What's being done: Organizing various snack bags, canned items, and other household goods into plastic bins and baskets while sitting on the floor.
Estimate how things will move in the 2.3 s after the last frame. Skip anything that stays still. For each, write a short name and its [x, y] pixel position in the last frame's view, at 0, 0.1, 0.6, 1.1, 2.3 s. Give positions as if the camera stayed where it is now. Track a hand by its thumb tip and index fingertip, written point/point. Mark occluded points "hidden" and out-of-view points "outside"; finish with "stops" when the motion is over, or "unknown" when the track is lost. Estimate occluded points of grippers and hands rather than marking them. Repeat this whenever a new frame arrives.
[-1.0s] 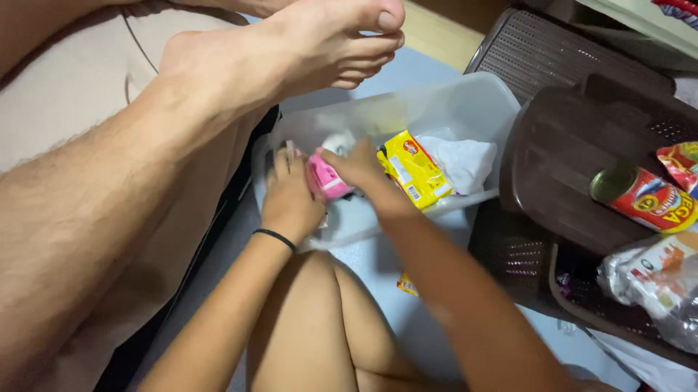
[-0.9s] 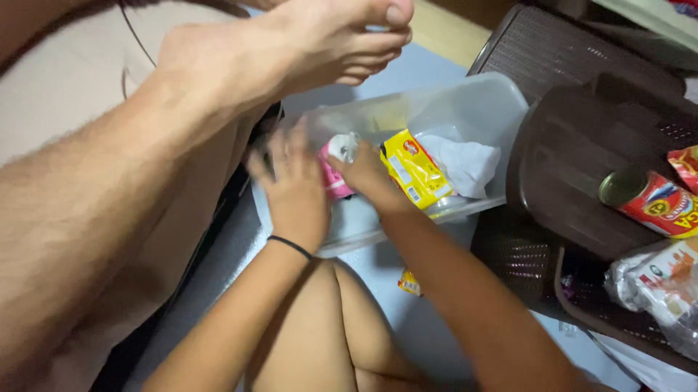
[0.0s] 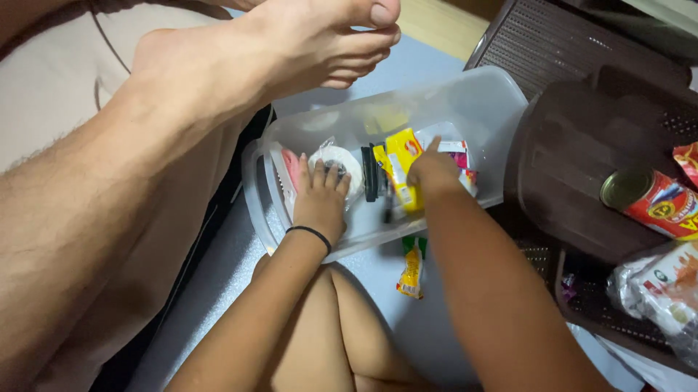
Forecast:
yellow snack packet: [400, 166] [393, 179] [403, 205] stops
white cloth: [430, 158] [427, 157] [409, 153] [400, 171] [374, 194]
left hand: [336, 211]/[346, 174] [341, 209]/[348, 172] [400, 196]/[365, 134] [387, 172]/[379, 149] [367, 182]/[355, 169]
right hand: [411, 186]/[442, 136] [412, 182]/[423, 163] [427, 120]/[408, 114] [412, 157]/[415, 141] [407, 173]/[413, 154]

